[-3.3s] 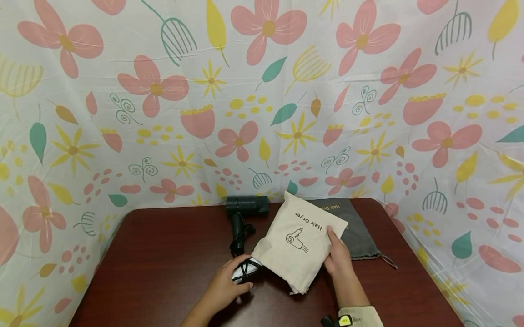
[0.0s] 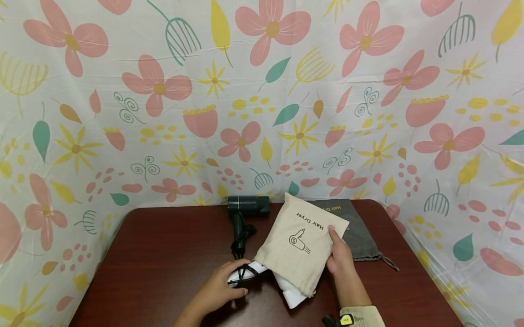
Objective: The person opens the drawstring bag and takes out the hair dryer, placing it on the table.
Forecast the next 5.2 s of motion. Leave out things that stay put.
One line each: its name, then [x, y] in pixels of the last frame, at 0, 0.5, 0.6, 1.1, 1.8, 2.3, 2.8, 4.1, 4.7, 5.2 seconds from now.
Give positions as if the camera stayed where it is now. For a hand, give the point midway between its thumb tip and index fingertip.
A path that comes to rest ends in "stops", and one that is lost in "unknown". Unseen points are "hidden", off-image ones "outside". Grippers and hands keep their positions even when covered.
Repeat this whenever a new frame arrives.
white hair dryer with black cord: [255, 269] [257, 269] [257, 269] [259, 270] [263, 270] [265, 270] [267, 271] [262, 270] [255, 256] [246, 246]
beige drawstring bag: [302, 242] [303, 241] [303, 241] [303, 240] [304, 239] [306, 238] [309, 235] [315, 238] stops
left hand: [258, 276] [257, 278] [257, 278] [257, 279] [258, 280] [257, 281] [256, 282] [246, 282] [239, 272] [233, 264]
right hand: [336, 223] [337, 223] [338, 223] [338, 223] [340, 222] [341, 221] [345, 221] [351, 221] stops

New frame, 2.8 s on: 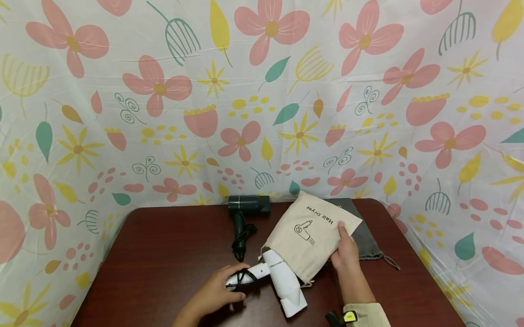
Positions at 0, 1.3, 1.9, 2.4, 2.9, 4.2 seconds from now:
white hair dryer with black cord: [268, 270] [262, 269] [256, 255] [247, 245] [237, 235] [202, 218]
left hand: [256, 281] [246, 281] [240, 271] [234, 263] [227, 256] [202, 242]

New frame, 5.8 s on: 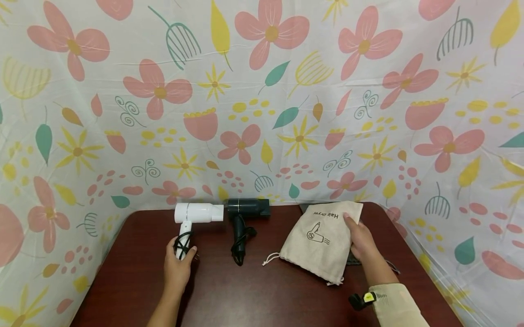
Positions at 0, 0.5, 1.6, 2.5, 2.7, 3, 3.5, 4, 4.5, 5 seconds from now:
beige drawstring bag: [322, 239] [320, 243] [317, 247] [315, 250] [314, 251] [314, 252] [314, 252] [313, 251] [315, 247] [316, 241]
right hand: [352, 214] [352, 221] [350, 237] [349, 253] [347, 257] [345, 263] [339, 269] [340, 261] [343, 248] [343, 235]

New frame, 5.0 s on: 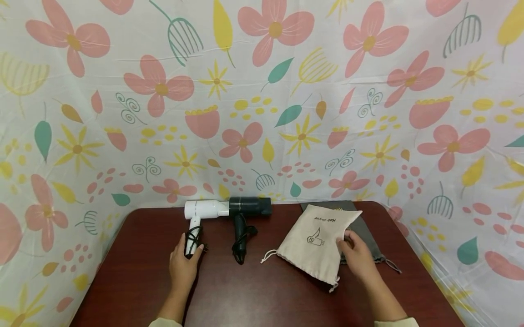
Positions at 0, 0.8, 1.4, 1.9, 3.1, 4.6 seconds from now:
beige drawstring bag: [318, 241] [323, 235] [329, 235] [333, 234] [340, 230] [338, 230]
right hand: [345, 234] [351, 224] [362, 222] [368, 220] [374, 215] [359, 227]

